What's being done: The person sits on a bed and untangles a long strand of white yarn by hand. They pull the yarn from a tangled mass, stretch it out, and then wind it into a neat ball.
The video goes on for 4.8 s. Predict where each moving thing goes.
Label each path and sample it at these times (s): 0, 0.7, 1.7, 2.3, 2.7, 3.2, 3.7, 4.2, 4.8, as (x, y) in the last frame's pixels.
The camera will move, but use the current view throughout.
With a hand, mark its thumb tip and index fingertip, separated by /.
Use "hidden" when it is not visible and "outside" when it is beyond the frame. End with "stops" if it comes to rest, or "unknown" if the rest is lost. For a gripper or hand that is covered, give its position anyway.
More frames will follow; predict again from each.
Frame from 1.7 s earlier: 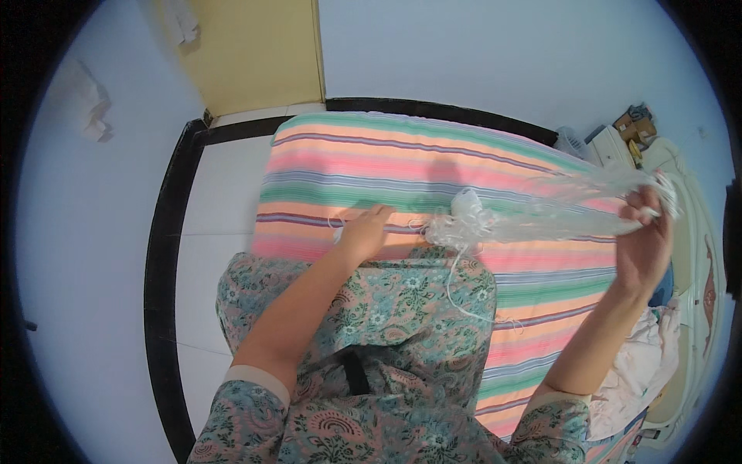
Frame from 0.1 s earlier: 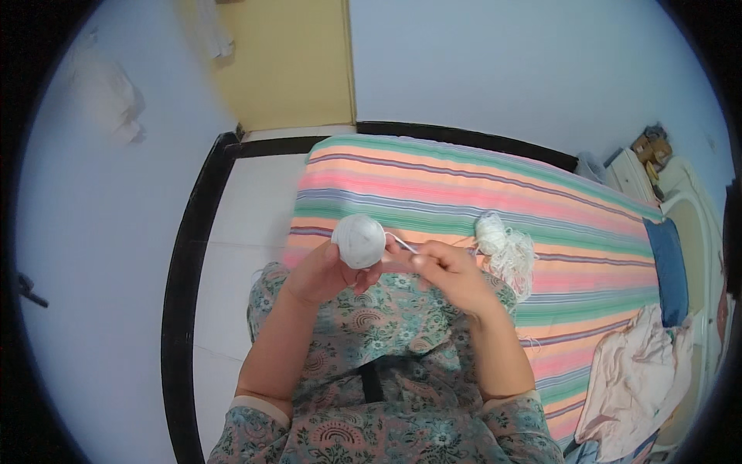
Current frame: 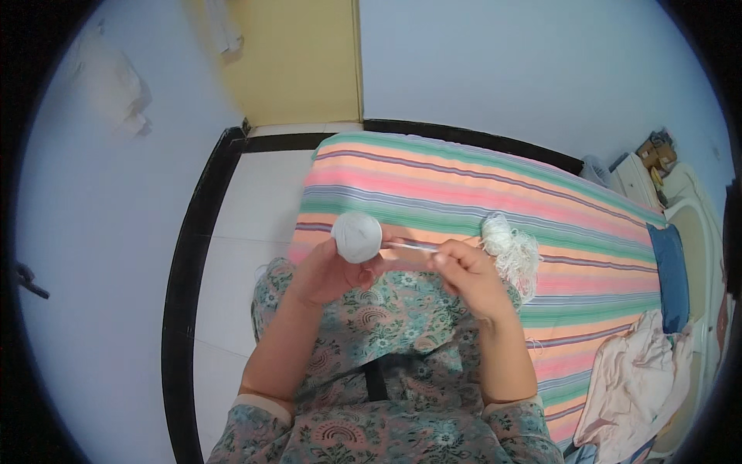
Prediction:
round white yarn ball: (357, 237) (329, 248) (369, 244) (407, 283) (428, 271) (434, 276) (448, 276) (433, 272) (382, 263)
left hand: (333, 235)/(387, 229) (303, 260)/(347, 228) (345, 240)/(373, 238) (393, 267)/(421, 283) (394, 297)/(408, 297) (407, 313)/(411, 312) (404, 308)/(403, 311) (417, 303)/(412, 250) (377, 269)/(385, 238)
right hand: (436, 256)/(426, 261) (435, 284)/(426, 291) (445, 287)/(441, 289) (413, 302)/(411, 265) (422, 291)/(438, 252) (443, 288)/(434, 253) (454, 295)/(459, 248) (431, 293)/(448, 257) (396, 324)/(395, 298)

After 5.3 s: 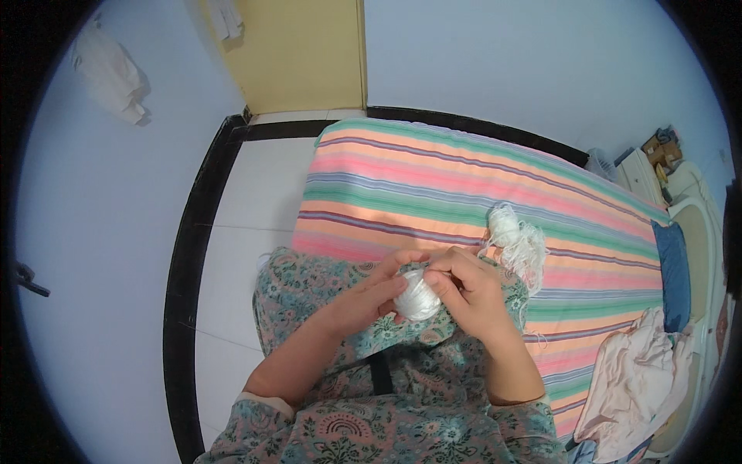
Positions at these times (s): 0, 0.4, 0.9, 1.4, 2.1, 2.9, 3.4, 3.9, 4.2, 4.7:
round white yarn ball: (417, 295) (426, 304) (399, 256) (413, 308) (410, 301) (415, 279) (408, 269) (397, 256) (401, 301) (400, 297)
left hand: (406, 283)/(422, 253) (426, 320)/(430, 257) (404, 269)/(396, 235) (406, 302)/(423, 274) (411, 295)/(421, 270) (404, 264)/(419, 257) (413, 272)/(413, 249) (395, 256)/(400, 238) (393, 285)/(412, 268) (397, 293)/(405, 268)
right hand: (429, 276)/(436, 272) (429, 268)/(430, 274) (421, 307)/(425, 301) (434, 285)/(435, 279) (427, 296)/(430, 290) (435, 257)/(435, 256) (419, 295)/(422, 288) (404, 308)/(409, 305) (430, 277)/(432, 276) (421, 289)/(422, 285)

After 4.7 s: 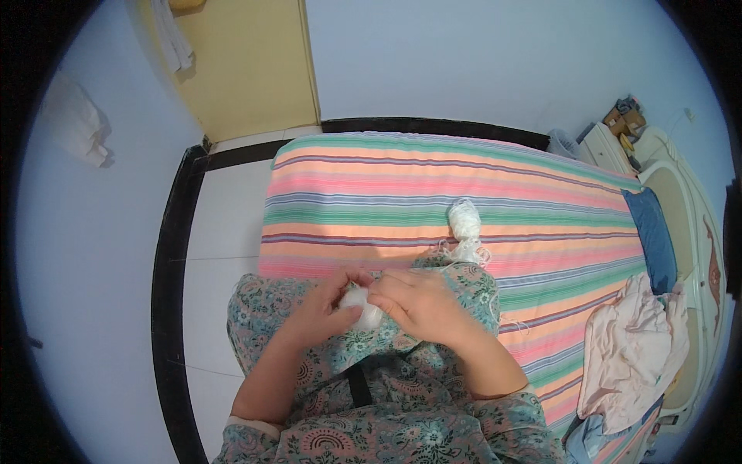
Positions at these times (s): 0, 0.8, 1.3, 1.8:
round white yarn ball: (361, 309) (352, 325) (350, 302) (248, 250)
tangled mass of white yarn: (467, 252) (467, 252) (391, 263) (391, 299)
left hand: (356, 305)/(361, 280) (348, 322)/(360, 288) (346, 307)/(352, 275) (223, 255)/(252, 218)
right hand: (376, 299)/(378, 295) (374, 303)/(376, 300) (370, 315)/(373, 309) (392, 281)/(391, 292)

